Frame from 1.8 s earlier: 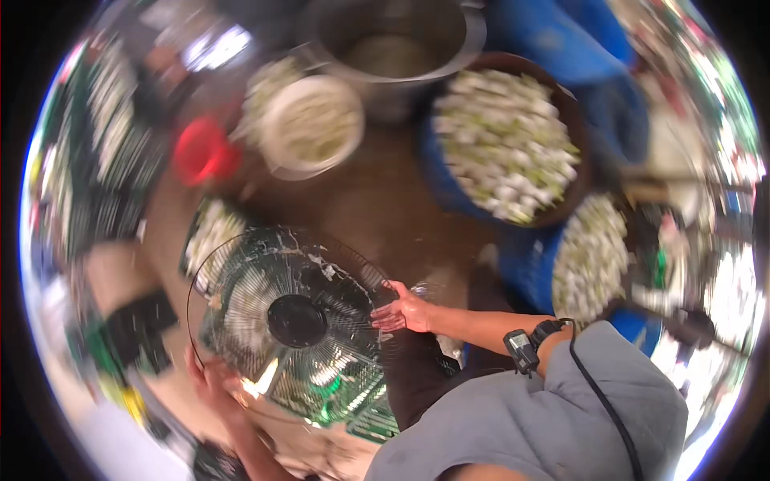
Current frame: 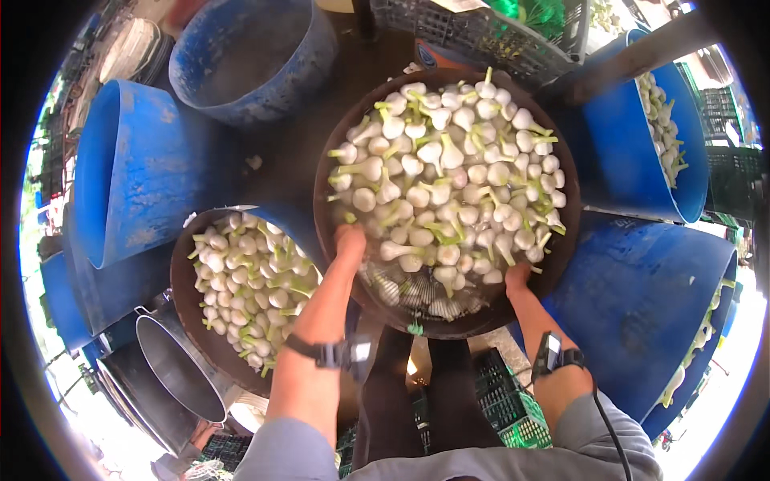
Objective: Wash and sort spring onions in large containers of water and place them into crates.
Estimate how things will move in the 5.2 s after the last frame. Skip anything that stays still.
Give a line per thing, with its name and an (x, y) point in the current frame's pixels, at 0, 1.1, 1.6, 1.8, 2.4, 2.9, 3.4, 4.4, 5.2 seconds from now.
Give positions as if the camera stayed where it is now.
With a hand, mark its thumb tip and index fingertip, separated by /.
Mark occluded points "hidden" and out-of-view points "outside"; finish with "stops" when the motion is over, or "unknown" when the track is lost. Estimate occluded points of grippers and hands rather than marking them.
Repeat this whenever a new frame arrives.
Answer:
round wire fan-guard sieve: (431, 259) (432, 292) (432, 289) (424, 303) outside outside outside (451, 280) (423, 238)
heap of white onion bulbs: hidden (450, 242) (448, 229) (430, 231) (344, 449) outside outside stops
left hand: (333, 227)/(334, 231) (330, 261)/(340, 261) (306, 310)/(319, 301) (302, 368)/(310, 353) outside outside outside (326, 270)/(304, 245) (327, 226)/(322, 211)
right hand: (498, 253)/(499, 251) (528, 293)/(522, 293) (554, 267)/(550, 264) (566, 236)/(553, 231) (325, 432)/(325, 424) outside outside (529, 296)/(519, 295) (505, 263)/(498, 262)

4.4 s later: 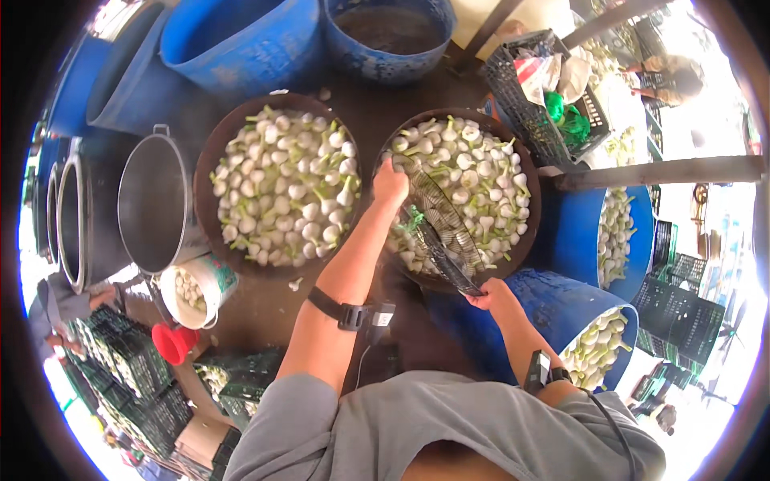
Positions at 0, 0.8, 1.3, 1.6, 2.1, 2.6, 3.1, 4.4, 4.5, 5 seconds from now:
round wire fan-guard sieve: (438, 234) (418, 220) (423, 231) (407, 233) (414, 237) (421, 234) (424, 231) (379, 446) (424, 468) (462, 452)
heap of white onion bulbs: hidden hidden hidden hidden hidden (434, 220) (439, 222) (344, 454) (395, 460) (425, 429)
left hand: (386, 178)/(377, 161) (376, 168)/(375, 159) (386, 183)/(388, 172) (381, 164)/(375, 165) (384, 180)/(378, 180) (384, 180)/(389, 179) (359, 206)/(365, 200) outside outside outside
right hand: (472, 284)/(465, 281) (460, 266)/(455, 265) (469, 253)/(465, 254) (463, 250)/(461, 254) (475, 257)/(473, 255) (478, 265)/(471, 266) (482, 278)/(476, 276) (338, 460)/(342, 457) (375, 458)/(381, 456) (445, 435)/(459, 432)

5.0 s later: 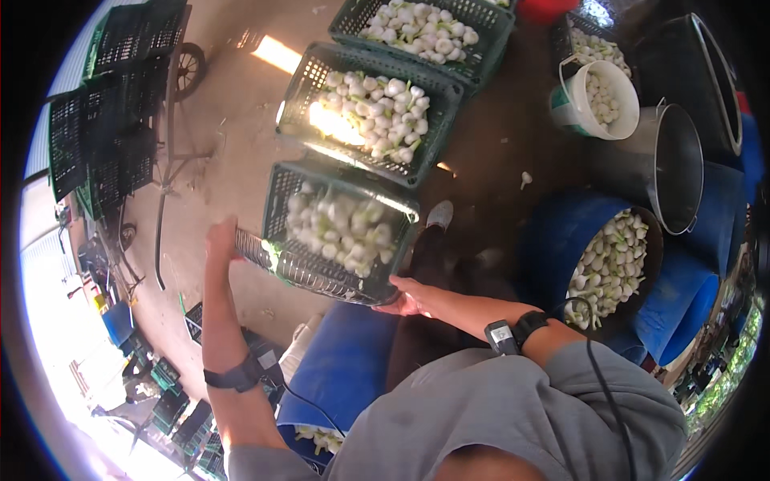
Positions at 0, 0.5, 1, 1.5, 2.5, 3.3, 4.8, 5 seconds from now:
round wire fan-guard sieve: (315, 272) (328, 238) (550, 233) (601, 278) (601, 278) (601, 278) (589, 265) (581, 265)
single white onion bulb: (526, 179) (526, 179) (526, 179) (526, 179) (528, 211) (534, 272) hidden hidden
left hand: (229, 217)/(229, 232) (239, 163)/(240, 174) (605, 236)/(602, 209) (537, 281)/(537, 269) (514, 201)/(514, 208) (532, 263)/(530, 273) (573, 261)/(573, 255) (595, 235)/(591, 221)
right hand: (386, 276)/(375, 288) (410, 286)/(406, 278) (572, 319)/(576, 312) (568, 280)/(559, 273) (516, 213)/(527, 208) (529, 287)/(529, 285) (592, 316)/(604, 325) (575, 324)/(579, 324)

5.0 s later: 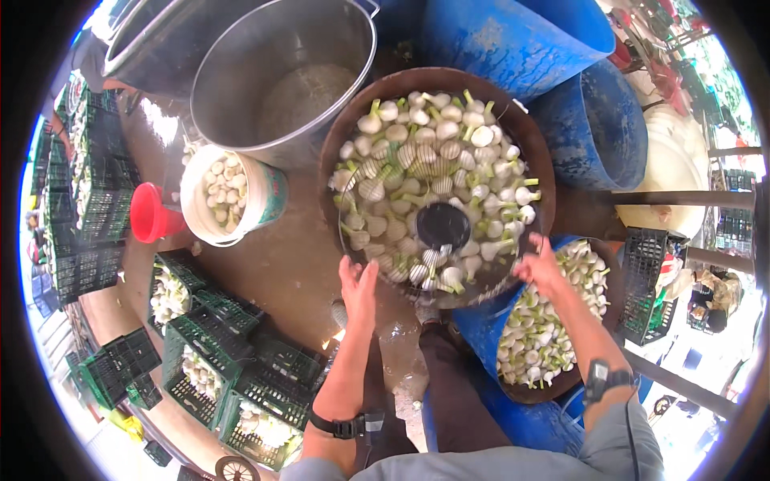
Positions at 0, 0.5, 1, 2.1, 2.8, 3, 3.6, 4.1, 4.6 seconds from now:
round wire fan-guard sieve: (442, 226) (414, 261) (421, 253) (416, 254) (421, 246) (421, 241) (438, 245) (288, 356) (222, 413)
heap of white onion bulbs: hidden hidden hidden hidden (435, 232) (435, 220) (443, 220) (286, 314) (223, 394)
left hand: (366, 271)/(352, 263) (357, 228)/(352, 231) (372, 208)/(367, 216) (346, 208)/(343, 207) (346, 214)/(352, 208) (338, 231)/(344, 220) (340, 287)/(340, 270) (241, 418)/(233, 402) (180, 448)/(187, 446)
right hand: (526, 261)/(532, 238) (502, 287)/(496, 293) (489, 250)/(491, 255) (489, 239)/(488, 236) (502, 240)/(499, 239) (509, 241)/(501, 243) (539, 220)/(531, 215) (309, 280)/(309, 282) (209, 364)/(219, 372)

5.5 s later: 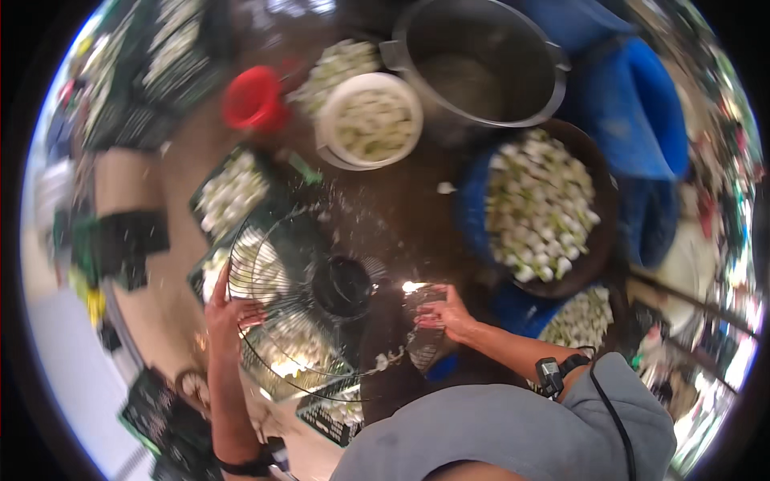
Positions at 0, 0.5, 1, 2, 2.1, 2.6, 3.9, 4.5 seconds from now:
round wire fan-guard sieve: (337, 291) (533, 268) (514, 246) (483, 253) (484, 254) (493, 253) (546, 238) (415, 347)
heap of white onion bulbs: hidden hidden hidden hidden hidden (498, 230) (551, 225) (412, 315)
left hand: (237, 303)/(226, 270) (504, 217)/(501, 211) (485, 202)/(484, 199) (469, 188)/(465, 182) (474, 183)/(470, 180) (471, 190)/(466, 190) (493, 217)/(497, 213) (355, 380)/(348, 372)
right hand: (430, 304)/(433, 291) (575, 306)/(567, 305) (542, 274)/(537, 279) (540, 264)/(538, 264) (543, 255)/(541, 255) (537, 273)/(535, 272) (608, 258)/(599, 249) (494, 285)/(489, 286)

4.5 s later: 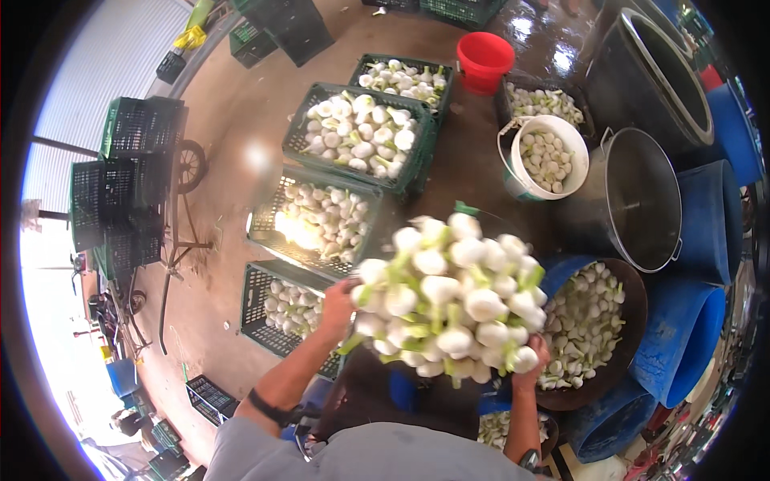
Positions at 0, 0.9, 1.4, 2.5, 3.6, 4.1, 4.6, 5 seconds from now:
round wire fan-guard sieve: (439, 319) (268, 279) (412, 296) (516, 332) hidden (536, 335) (562, 338) (575, 337)
heap of white onion bulbs: (448, 298) (321, 214) stops
heap of white onion bulbs: hidden hidden hidden hidden hidden (550, 336) (576, 332) (583, 327)
left hand: (363, 292)/(363, 280) (215, 223)/(216, 233) (357, 220)/(376, 187) (554, 279)/(554, 275) (544, 280)/(546, 273) (551, 277)/(552, 279) (564, 288)/(571, 287) (540, 294)/(551, 290)
right hand: (535, 334)/(528, 333) (351, 299)/(344, 303) (463, 352)/(461, 350) (514, 375)/(513, 376) (536, 364)/(533, 365) (538, 369)/(540, 371) (566, 390)/(567, 386) (586, 375)/(597, 370)

